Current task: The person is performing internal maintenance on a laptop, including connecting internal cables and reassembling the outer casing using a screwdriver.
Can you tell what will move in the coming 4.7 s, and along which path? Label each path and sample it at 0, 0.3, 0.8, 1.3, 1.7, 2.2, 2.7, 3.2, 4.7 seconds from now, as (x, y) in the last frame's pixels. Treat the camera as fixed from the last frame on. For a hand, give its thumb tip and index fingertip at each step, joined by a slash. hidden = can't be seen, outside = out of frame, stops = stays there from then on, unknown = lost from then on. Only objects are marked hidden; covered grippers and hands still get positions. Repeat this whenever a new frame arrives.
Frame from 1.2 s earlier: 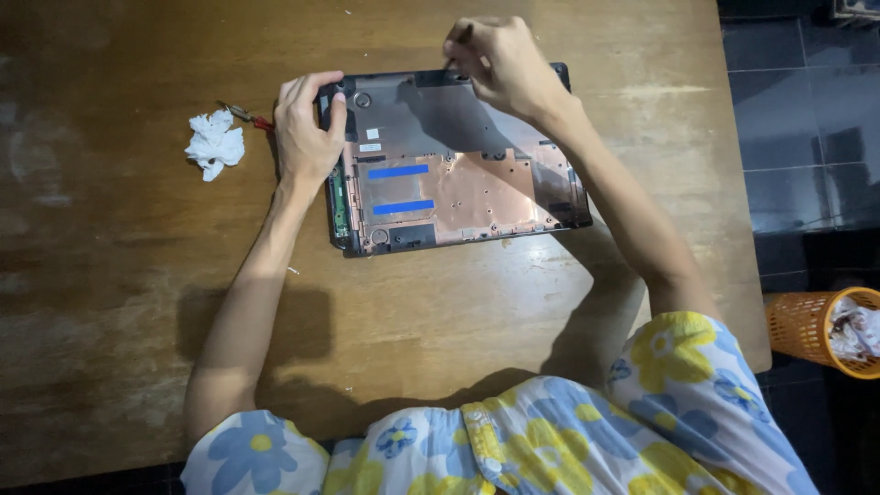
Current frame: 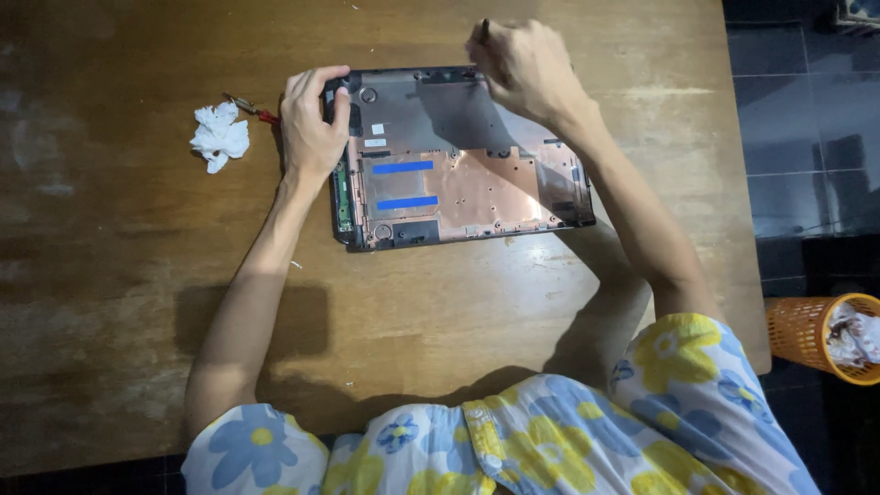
thin black brush: (483, 44) (493, 46) (528, 41) (536, 38) (539, 40) (555, 38) (576, 40) (580, 43) (579, 67)
right hand: (475, 48)/(484, 60) (492, 39)/(487, 53) (527, 33)/(522, 48) (528, 31)/(524, 50) (537, 31)/(535, 52) (552, 26)/(550, 48) (578, 33)/(575, 48) (593, 22)/(590, 35) (578, 48)/(566, 73)

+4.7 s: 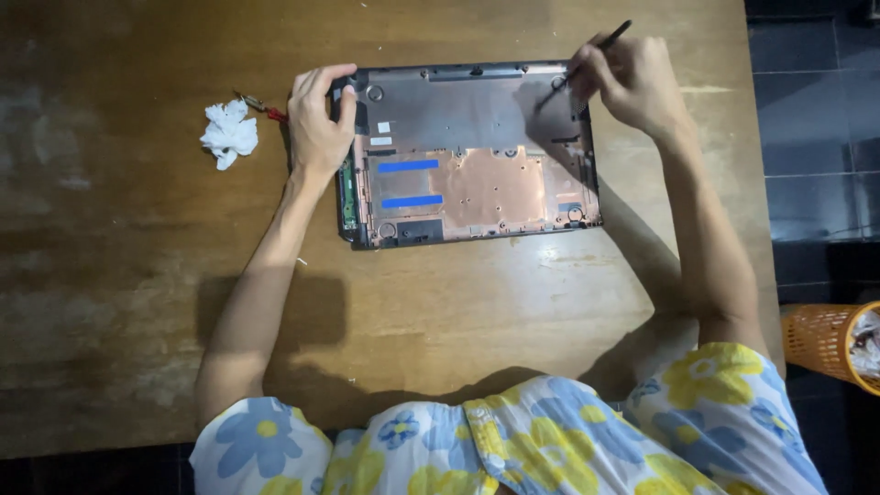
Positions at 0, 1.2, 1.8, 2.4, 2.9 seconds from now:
thin black brush: (584, 63) (559, 71) (524, 75) (520, 116) (515, 114)
crumpled white tissue: (228, 132) (228, 132) (228, 132) (222, 132) (319, 118)
left hand: (345, 84)/(352, 69) (346, 84)/(353, 70) (344, 85)/(352, 69) (276, 128)/(263, 89) (313, 150)/(315, 104)
right hand: (583, 44)/(571, 70) (550, 58)/(559, 82) (526, 82)/(511, 88) (519, 107)/(506, 118) (516, 108)/(498, 114)

